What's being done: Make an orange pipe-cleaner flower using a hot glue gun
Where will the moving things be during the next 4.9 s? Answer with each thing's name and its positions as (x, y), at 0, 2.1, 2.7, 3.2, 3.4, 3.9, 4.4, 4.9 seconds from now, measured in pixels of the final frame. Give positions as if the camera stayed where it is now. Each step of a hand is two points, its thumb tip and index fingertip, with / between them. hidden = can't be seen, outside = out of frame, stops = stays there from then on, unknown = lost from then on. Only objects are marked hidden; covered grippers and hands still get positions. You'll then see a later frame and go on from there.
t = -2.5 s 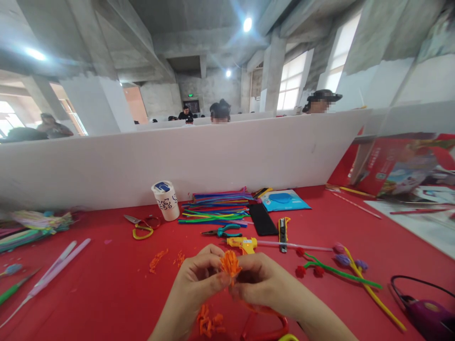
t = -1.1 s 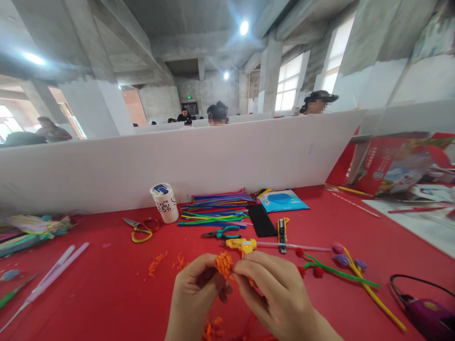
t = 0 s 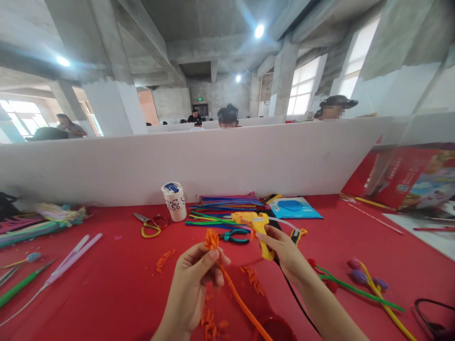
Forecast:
orange pipe-cleaner flower: (213, 243) (210, 237) (212, 237) (220, 241) (225, 244) (239, 256) stops
yellow hot glue gun: (255, 224) hidden (253, 250) (253, 249) (260, 250) stops
left hand: (219, 250)/(220, 255) (212, 248)/(213, 250) (211, 248)/(217, 248) (219, 251)/(223, 254) (225, 255)/(228, 258) (238, 264)/(236, 276) (239, 265)/(238, 275) (240, 266)/(238, 279)

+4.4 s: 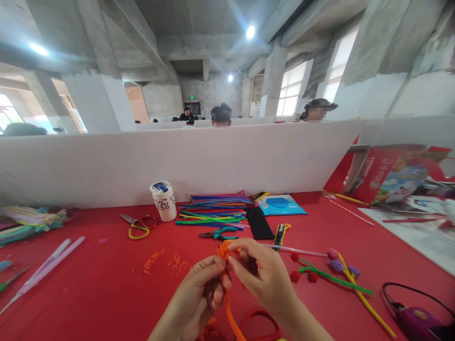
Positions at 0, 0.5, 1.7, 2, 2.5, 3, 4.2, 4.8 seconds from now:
orange pipe-cleaner flower: (225, 253) (225, 254) (223, 272) (221, 282) (215, 276) (206, 239) (198, 235) (198, 235)
yellow hot glue gun: (243, 245) (243, 245) (243, 245) (243, 245) (237, 245) (243, 223) (241, 264) (229, 267)
left hand: (225, 261)/(224, 271) (226, 262)/(224, 275) (228, 275)/(230, 284) (227, 280)/(231, 280) (218, 272)/(224, 275) (210, 251)/(215, 257) (201, 248)/(202, 259) (201, 248)/(201, 260)
right hand: (233, 258)/(228, 255) (234, 257)/(229, 262) (242, 284)/(232, 285) (246, 294)/(235, 299) (243, 249)/(248, 247) (247, 228)/(247, 236) (243, 279)/(246, 256) (242, 276)/(244, 259)

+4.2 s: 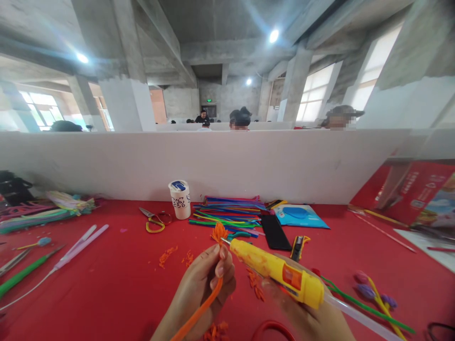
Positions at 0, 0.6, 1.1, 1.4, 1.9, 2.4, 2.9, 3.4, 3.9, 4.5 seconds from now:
orange pipe-cleaner flower: (220, 236) (220, 236) (216, 234) (222, 237) (226, 238) (233, 245) (245, 258) (247, 258) (248, 258) (239, 277)
yellow hot glue gun: (279, 271) (279, 271) (261, 254) (257, 250) (262, 251) stops
left hand: (222, 249)/(223, 260) (222, 249)/(222, 261) (218, 244)/(221, 256) (226, 249)/(229, 254) (230, 250)/(232, 257) (235, 258)/(239, 265) (246, 271)/(247, 280) (246, 275)/(249, 284) (245, 277)/(248, 286) (241, 274)/(247, 279)

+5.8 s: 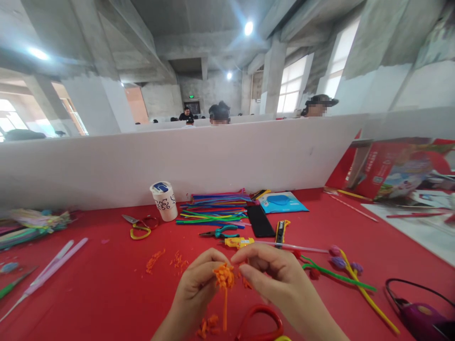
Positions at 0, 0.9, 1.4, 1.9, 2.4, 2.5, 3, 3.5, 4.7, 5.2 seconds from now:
orange pipe-cleaner flower: (225, 277) (227, 274) (229, 273) (202, 234) (207, 241) (208, 241) (207, 241) (204, 247) (222, 282) (219, 277)
left hand: (226, 274)/(233, 285) (230, 276)/(234, 291) (231, 276)/(233, 293) (209, 250)/(209, 249) (215, 252)/(218, 249) (214, 253)/(218, 252) (214, 254)/(219, 254) (214, 257)/(216, 250) (227, 290)/(230, 288) (229, 283)/(225, 281)
right hand: (239, 265)/(233, 268) (241, 264)/(237, 267) (245, 265)/(243, 271) (224, 258)/(235, 274) (222, 270)/(224, 280) (224, 271)/(223, 282) (217, 273)/(222, 289) (214, 272)/(212, 287) (220, 294)/(218, 314) (218, 293)/(222, 310)

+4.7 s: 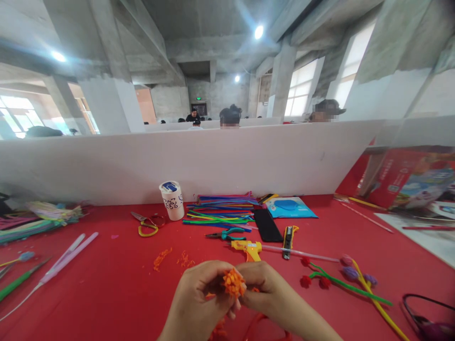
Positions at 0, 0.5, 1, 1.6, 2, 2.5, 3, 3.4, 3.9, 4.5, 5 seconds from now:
orange pipe-cleaner flower: (234, 283) (230, 278) (228, 273) (229, 279) (224, 273) (225, 260) (231, 272) (230, 267) (229, 268) (238, 234) (236, 263)
left hand: (240, 291)/(243, 289) (242, 284)/(238, 282) (238, 281)/(237, 282) (235, 284)/(230, 289) (243, 284)/(240, 285) (235, 268)/(234, 273) (236, 277)/(239, 289) (234, 270)/(238, 278) (237, 281)/(232, 278) (230, 271)/(223, 274) (243, 280)/(247, 280)
right hand: (231, 295)/(230, 315) (230, 293)/(233, 311) (231, 295)/(227, 311) (231, 297)/(228, 311) (234, 299)/(228, 319) (226, 284)/(231, 306) (235, 280)/(231, 295) (236, 270)/(232, 282) (226, 287)/(240, 305) (240, 257)/(235, 271) (248, 286)/(247, 313)

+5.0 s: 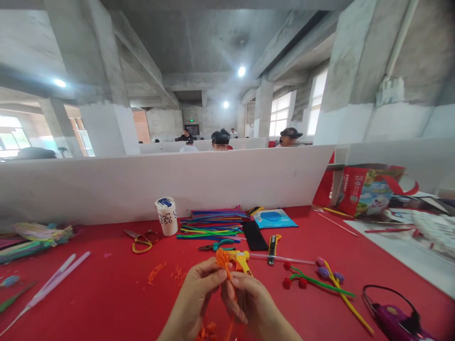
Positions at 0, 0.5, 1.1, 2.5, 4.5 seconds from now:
orange pipe-cleaner flower: (223, 260) (226, 282) (219, 288) (208, 272) (187, 249)
left hand: (228, 272)/(232, 273) (231, 290)/(229, 294) (223, 283)/(221, 286) (219, 280)/(225, 262) (192, 255)/(194, 251)
right hand: (233, 278)/(232, 300) (230, 295)/(230, 310) (229, 286)/(226, 294) (227, 259)/(216, 266) (242, 255)/(251, 278)

